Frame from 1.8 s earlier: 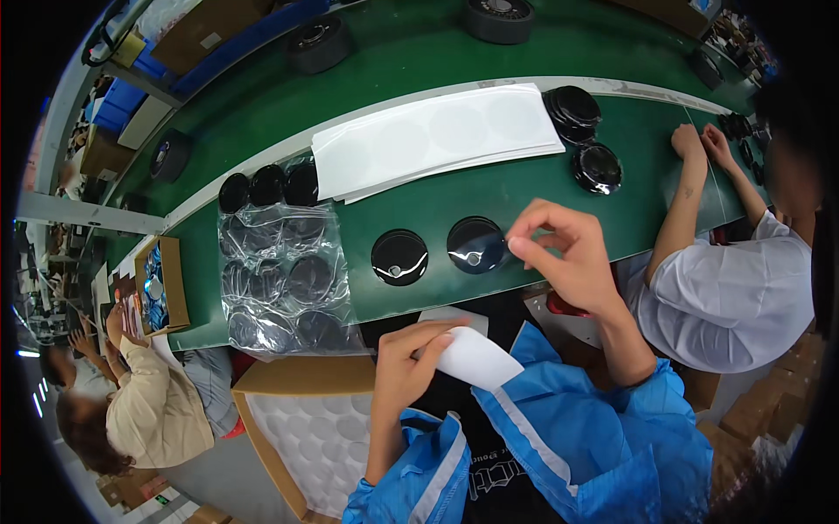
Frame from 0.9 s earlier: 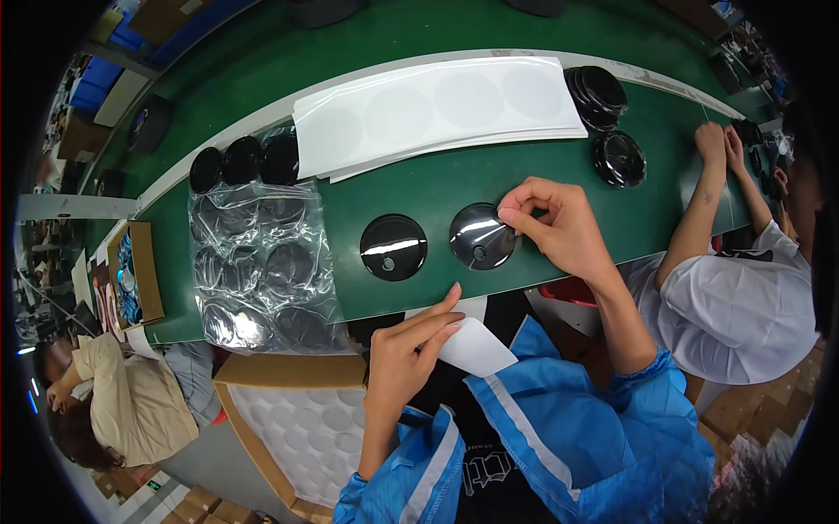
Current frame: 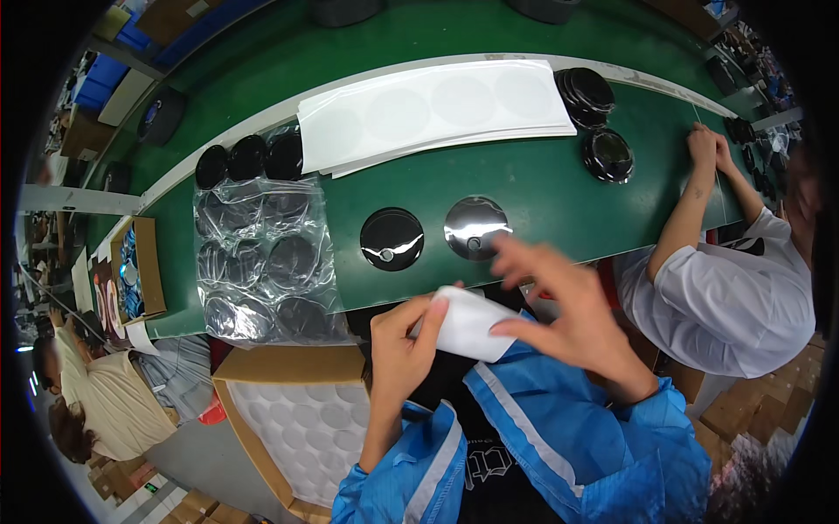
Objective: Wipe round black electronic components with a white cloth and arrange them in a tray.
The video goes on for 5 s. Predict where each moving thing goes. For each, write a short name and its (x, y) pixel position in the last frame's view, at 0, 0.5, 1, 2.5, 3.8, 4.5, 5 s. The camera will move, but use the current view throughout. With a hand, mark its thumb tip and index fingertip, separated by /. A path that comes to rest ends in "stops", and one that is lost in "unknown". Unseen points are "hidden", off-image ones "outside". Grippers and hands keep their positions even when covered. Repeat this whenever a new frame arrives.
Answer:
white backing sheet: (472, 325) (462, 357) (433, 336) (452, 335) (461, 356) (489, 337) (457, 332)
glossy black disc: (477, 228) (477, 228) (477, 228) hidden (385, 223) (615, 150) (619, 150)
glossy black disc: (392, 238) (392, 238) (392, 238) (392, 238) (379, 236) (606, 155) hidden
left hand: (456, 311)/(454, 298) (469, 352)/(465, 335) (426, 338)/(432, 329) (432, 325)/(417, 331) (428, 343)/(438, 337) (456, 322)/(464, 321) (417, 313)/(419, 310)
right hand: (507, 301)/(502, 244) (493, 356)/(486, 331) (470, 340)/(452, 328) (421, 220)/(420, 212) (395, 256)/(375, 211) (596, 161)/(618, 119) (445, 223)/(446, 180)

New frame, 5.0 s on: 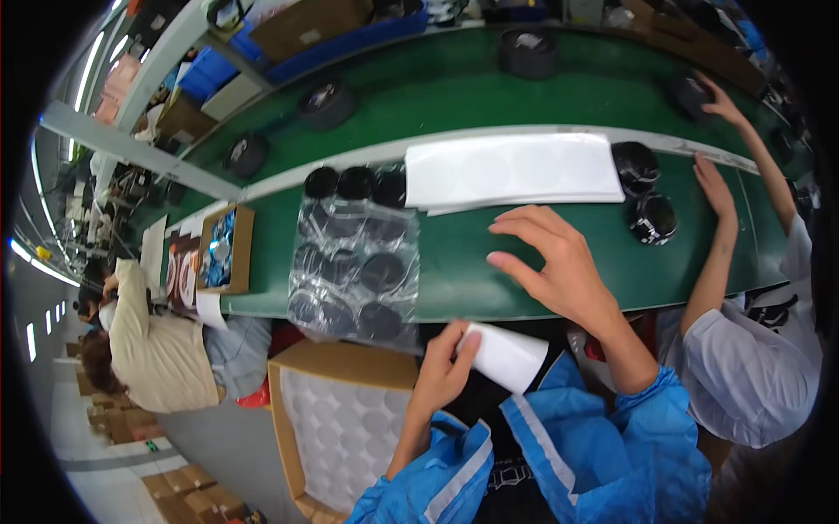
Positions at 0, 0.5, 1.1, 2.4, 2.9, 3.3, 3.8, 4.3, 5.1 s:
white backing sheet: (505, 356) (445, 352) (447, 362) (452, 355) (453, 365) (441, 365) (442, 366) (429, 370) (509, 332)
glossy black disc: (389, 186) (385, 189) (390, 191) (483, 264) (472, 267) (475, 267) (475, 267) (541, 253) (536, 259)
glossy black disc: (355, 183) (355, 183) (355, 183) (355, 183) (355, 183) (361, 177) (374, 73) (471, 265) (471, 265)
left hand: (475, 334)/(476, 333) (424, 316)/(426, 320) (434, 327)/(433, 326) (433, 330)/(434, 333) (426, 347)/(424, 352) (421, 342)/(417, 348) (424, 338)/(419, 344) (407, 357)/(404, 364) (460, 332)/(469, 306)
right hand: (510, 260)/(514, 227) (398, 192)/(392, 187) (396, 206)/(389, 185) (498, 276)/(510, 248) (470, 287)/(471, 232) (366, 192)/(354, 170) (368, 72)/(379, 76) (556, 253)/(567, 243) (527, 363)/(561, 285)

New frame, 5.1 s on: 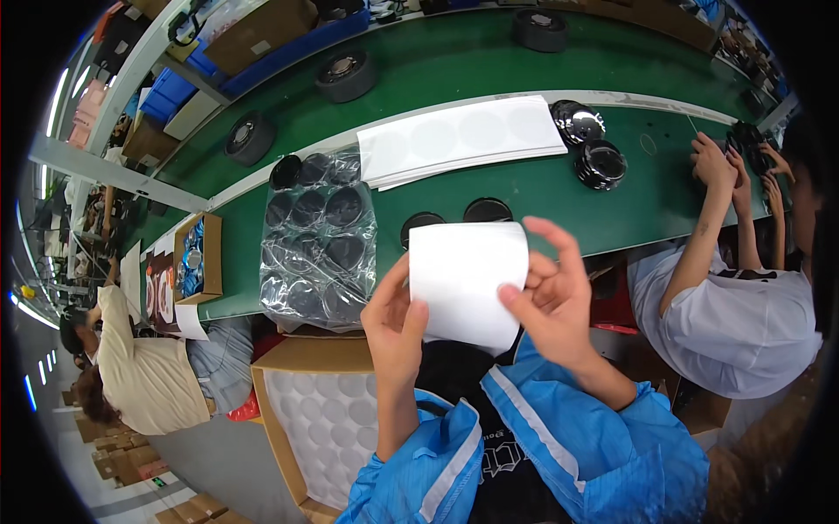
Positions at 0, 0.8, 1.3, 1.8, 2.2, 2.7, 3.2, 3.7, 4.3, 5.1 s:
white backing sheet: (467, 284) (454, 327) (456, 328) (468, 318) (468, 315) (469, 317) (465, 310) (469, 318) (444, 320) (446, 311)
clear round film: hidden hidden (503, 286) (492, 224) stops
left hand: (418, 291)/(425, 266) (455, 327)/(457, 315) (428, 294)/(432, 298) (454, 309)/(436, 323) (452, 310)/(433, 326) (453, 309)/(435, 324) (441, 300)/(447, 304) (454, 338)/(453, 324) (430, 318)/(440, 315) (424, 301)/(435, 300)
right hand: (488, 311)/(511, 232) (488, 325)/(471, 309) (521, 272)/(522, 265) (514, 212)/(517, 212) (513, 213)/(515, 212) (510, 215)/(513, 213) (501, 325)/(507, 271) (496, 325)/(492, 293) (466, 321)/(448, 306) (469, 306)/(452, 293)

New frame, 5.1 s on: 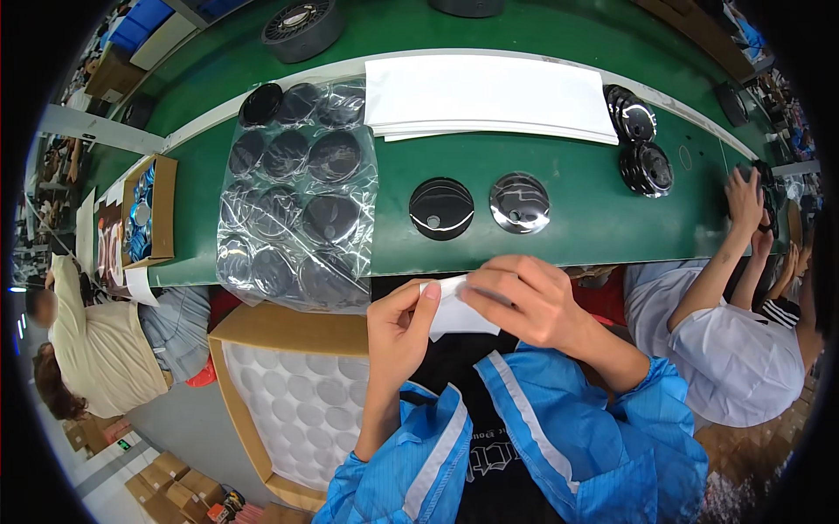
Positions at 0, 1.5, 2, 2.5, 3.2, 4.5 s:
white backing sheet: (456, 307) (468, 331) (468, 332) (458, 330) (389, 300) hidden
glossy black disc: (520, 203) (520, 203) (533, 208) (437, 207) (438, 193) (654, 167)
left hand: (427, 290)/(438, 287) (453, 311)/(426, 327) (451, 308)/(435, 320) (429, 307)/(442, 306) (360, 300)/(367, 296) (304, 279)/(301, 274)
right hand: (487, 306)/(473, 292) (479, 202)/(481, 189) (528, 228)/(522, 191) (437, 227)/(424, 179) (443, 218)/(429, 175) (657, 160)/(679, 130)

